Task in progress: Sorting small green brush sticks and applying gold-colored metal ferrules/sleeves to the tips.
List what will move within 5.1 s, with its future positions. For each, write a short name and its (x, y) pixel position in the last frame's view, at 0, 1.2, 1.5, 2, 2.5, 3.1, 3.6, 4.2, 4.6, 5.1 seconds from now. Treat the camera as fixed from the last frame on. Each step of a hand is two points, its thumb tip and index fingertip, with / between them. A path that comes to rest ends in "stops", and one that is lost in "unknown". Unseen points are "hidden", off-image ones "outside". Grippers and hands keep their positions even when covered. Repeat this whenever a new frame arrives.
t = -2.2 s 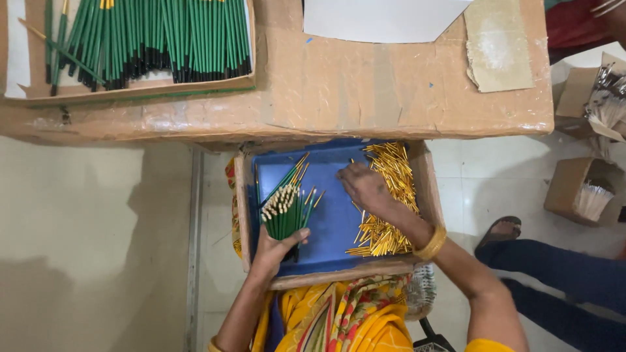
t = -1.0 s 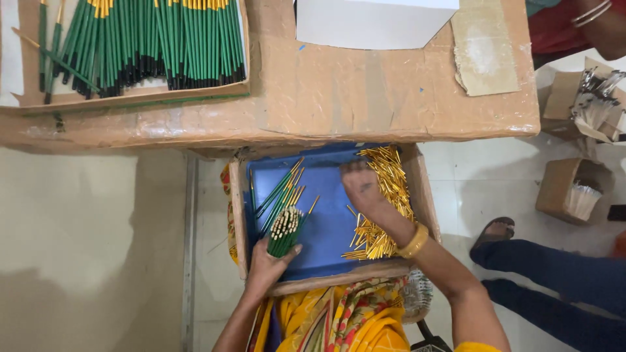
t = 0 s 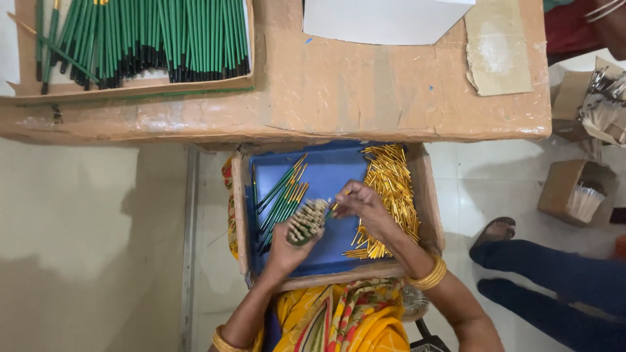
bundle of green brush sticks: (306, 224) (293, 214) (289, 231) (281, 216) (297, 223) (276, 233) (290, 217) (302, 237) (290, 235) (296, 220)
green brush stick: hidden (327, 216) (308, 227) (320, 227) hidden hidden hidden hidden hidden hidden
gold ferrule: hidden (341, 199) (317, 211) (339, 221) hidden hidden hidden hidden hidden hidden
gold ferrule: hidden hidden hidden (346, 180) (338, 204) (311, 187) (311, 187) (311, 187) hidden hidden
green brush stick: hidden hidden hidden hidden hidden hidden (321, 211) (319, 217) (319, 249) (319, 249)
gold ferrule: hidden hidden hidden hidden hidden hidden (341, 194) (326, 205) (344, 233) (344, 233)
left hand: (319, 232)/(314, 223) (319, 229)/(316, 224) (302, 240)/(294, 233) (307, 232)/(305, 225) (316, 233)/(311, 226) (297, 247)/(293, 243) (314, 231)/(314, 225) (306, 245)/(300, 233) (307, 252)/(302, 250) (319, 237)/(318, 233)
right hand: (342, 194)/(343, 196) (340, 196)/(339, 199) (356, 172)/(355, 165) (353, 174)/(353, 172) (336, 198)/(336, 202) (365, 155)/(360, 149) (353, 180)/(350, 184) (351, 186)/(347, 183) (367, 160)/(366, 151) (353, 192)/(348, 192)

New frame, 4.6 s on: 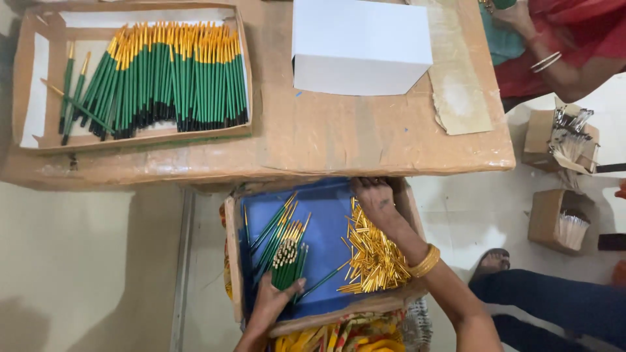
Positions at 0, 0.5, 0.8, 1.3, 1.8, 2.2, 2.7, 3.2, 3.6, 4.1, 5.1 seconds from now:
bundle of green brush sticks: (286, 266) (291, 250) (292, 250) (295, 249) (284, 262) (279, 249) (303, 265) (276, 267) (285, 252) (305, 267) (287, 253)
green brush stick: hidden (324, 250) (326, 254) (324, 251) (305, 264) hidden hidden hidden hidden hidden hidden
gold ferrule: hidden (337, 229) (337, 237) (335, 235) (310, 228) (310, 228) hidden hidden hidden hidden hidden
green brush stick: hidden hidden hidden hidden hidden (312, 249) (321, 248) (299, 253) hidden hidden hidden
gold ferrule: hidden hidden hidden hidden hidden (329, 228) (330, 241) (309, 242) hidden hidden hidden
gold ferrule: hidden hidden hidden hidden hidden hidden hidden hidden (337, 224) (330, 240) hidden
left hand: (303, 283)/(298, 281) (313, 265)/(313, 261) (313, 266)/(314, 263) (317, 263)/(314, 259) (300, 270)/(294, 268) (302, 263)/(302, 257) (310, 272)/(305, 261) (292, 283)/(289, 282) (307, 266)/(307, 261) (316, 271)/(311, 263) (310, 265)/(309, 259)
right hand: (356, 191)/(355, 183) (344, 222)/(340, 221) (344, 226)/(342, 229) (336, 232)/(337, 235) (354, 197)/(352, 189) (337, 218)/(333, 218) (328, 235)/(326, 240) (364, 195)/(357, 191) (345, 214)/(342, 215) (333, 230)/(334, 235) (341, 216)/(338, 221)

